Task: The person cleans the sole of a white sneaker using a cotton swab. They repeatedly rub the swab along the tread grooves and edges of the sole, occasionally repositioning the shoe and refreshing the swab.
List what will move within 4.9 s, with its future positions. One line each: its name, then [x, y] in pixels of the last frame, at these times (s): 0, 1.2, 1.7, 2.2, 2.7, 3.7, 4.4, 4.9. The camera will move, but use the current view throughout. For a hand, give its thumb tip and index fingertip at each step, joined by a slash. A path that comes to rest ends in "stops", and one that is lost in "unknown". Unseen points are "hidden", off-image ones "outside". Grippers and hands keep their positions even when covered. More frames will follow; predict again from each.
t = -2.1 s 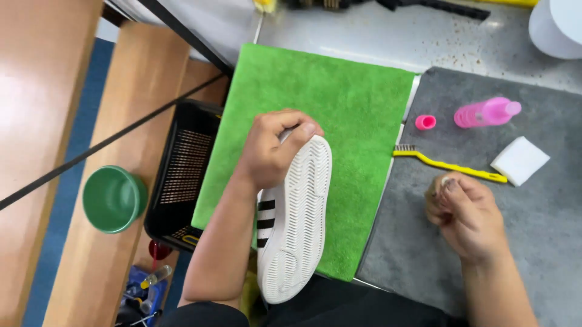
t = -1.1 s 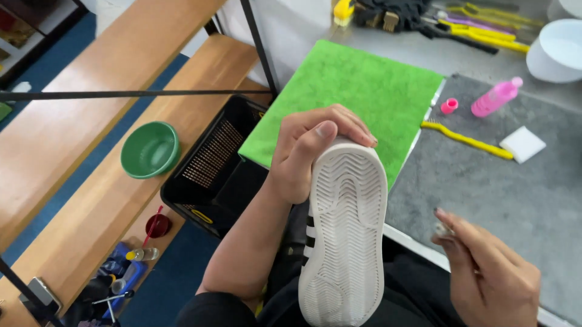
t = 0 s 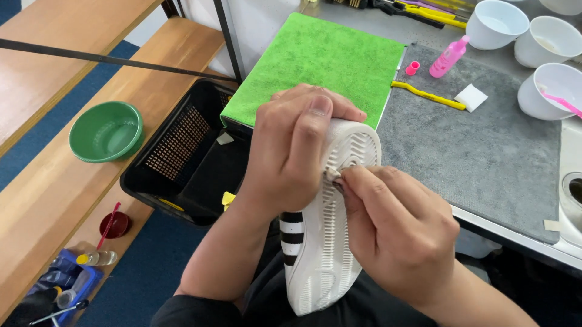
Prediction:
white sneaker with black stripes: [327, 218] [319, 216] [324, 208] [324, 212] [319, 212] [341, 211] [325, 212] [344, 202]
cotton-tipped metal swab: [340, 178] [335, 168] [361, 170] [339, 185] [332, 177] [361, 185] [341, 177] [353, 181]
left hand: [319, 101]/[360, 121] [311, 106]/[351, 125] [293, 101]/[342, 122] [299, 109]/[348, 126] [299, 103]/[347, 117] [328, 101]/[370, 125] [320, 103]/[358, 121] [340, 91]/[378, 119]
right hand: [352, 181]/[347, 177] [364, 163]/[355, 180] [367, 168]/[369, 170] [346, 187]/[349, 185] [347, 182]/[340, 175] [368, 187]/[368, 186] [373, 186]/[363, 191] [377, 174]/[394, 202]

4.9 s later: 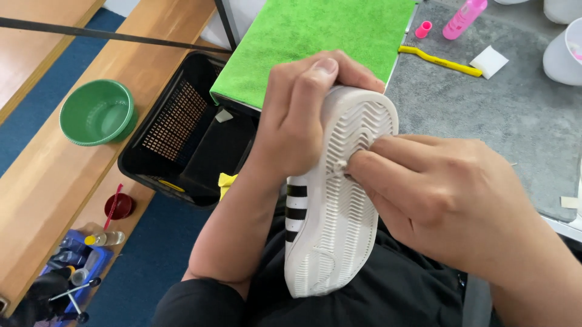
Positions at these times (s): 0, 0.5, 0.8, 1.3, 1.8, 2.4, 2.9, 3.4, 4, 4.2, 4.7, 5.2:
white sneaker with black stripes: [335, 194] [334, 195] [323, 193] [324, 190] [325, 195] [311, 195] [328, 185] [320, 194] [316, 175] [306, 165] [307, 181] [307, 189]
cotton-tipped metal swab: [347, 168] [346, 174] [334, 163] [337, 159] [344, 176] [328, 170] [356, 170] [337, 169] [467, 160] [454, 170] [419, 192] [408, 199]
left hand: [328, 59]/[377, 94] [314, 67]/[364, 96] [308, 61]/[356, 85] [313, 59]/[362, 81] [313, 67]/[363, 93] [299, 72]/[343, 93] [306, 55]/[359, 85] [320, 64]/[356, 90] [265, 35]/[326, 60] [241, 51]/[298, 64] [253, 96]/[306, 100] [259, 110]/[312, 111]
right hand: [374, 159]/[394, 192] [366, 175]/[357, 184] [360, 168]/[341, 161] [362, 159]/[346, 161] [372, 176]/[352, 178] [353, 168]/[343, 170] [368, 165]/[366, 175] [373, 178]/[373, 203] [472, 162]/[462, 158] [428, 178]/[445, 168] [414, 192]/[410, 190] [403, 200]/[396, 191]

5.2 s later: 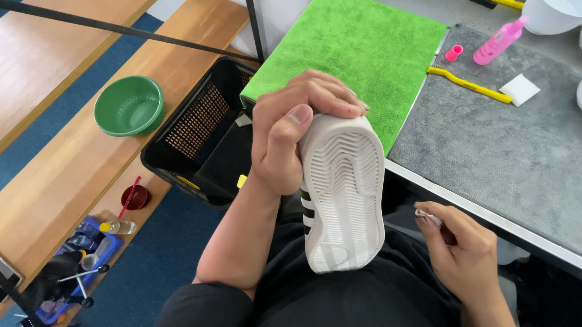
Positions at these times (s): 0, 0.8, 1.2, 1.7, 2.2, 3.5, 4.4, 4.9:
white sneaker with black stripes: [342, 193] [354, 209] [356, 218] [358, 195] stops
cotton-tipped metal swab: [430, 218] [360, 214] [377, 207] [403, 220] [371, 210] [367, 192] [383, 193] [372, 186]
left hand: [306, 111]/[353, 118] [350, 130]/[378, 132] [371, 130]/[388, 131] [339, 121]/[372, 125] [354, 129]/[382, 130] [357, 116]/[382, 122] [361, 116]/[388, 121] [359, 113]/[381, 117]
right hand: [424, 218]/[418, 209] [368, 216]/[366, 207] [409, 223]/[402, 242] [376, 224]/[403, 216] [379, 214]/[377, 207] [383, 200]/[373, 191] [394, 192]/[385, 187] [387, 185]/[382, 190]

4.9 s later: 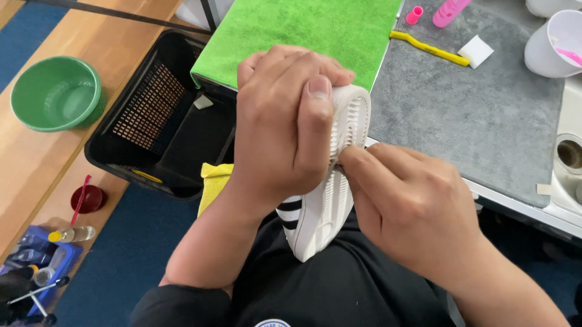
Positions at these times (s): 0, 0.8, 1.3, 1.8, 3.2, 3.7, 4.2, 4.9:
white sneaker with black stripes: [326, 182] [316, 173] [319, 178] [318, 179] [306, 172] [320, 164] [315, 167] [315, 168]
cotton-tipped metal swab: [340, 166] [355, 169] [338, 159] [335, 159] [462, 98] [470, 109] stops
left hand: [318, 85]/[344, 88] [305, 82]/[335, 87] [315, 84]/[341, 91] [316, 81]/[342, 90] [274, 67]/[311, 79] [272, 59]/[313, 74] [269, 63]/[313, 77] [269, 67]/[308, 77]
right hand: [355, 163]/[351, 169] [366, 162]/[357, 162] [353, 159]/[351, 164] [348, 155]/[339, 157] [457, 91]/[458, 87] unknown

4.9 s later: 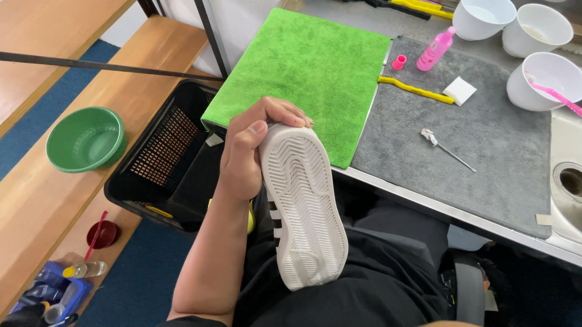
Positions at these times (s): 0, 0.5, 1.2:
right hand: outside/[394, 291] [451, 272]/[455, 251] [451, 279]/[457, 249]

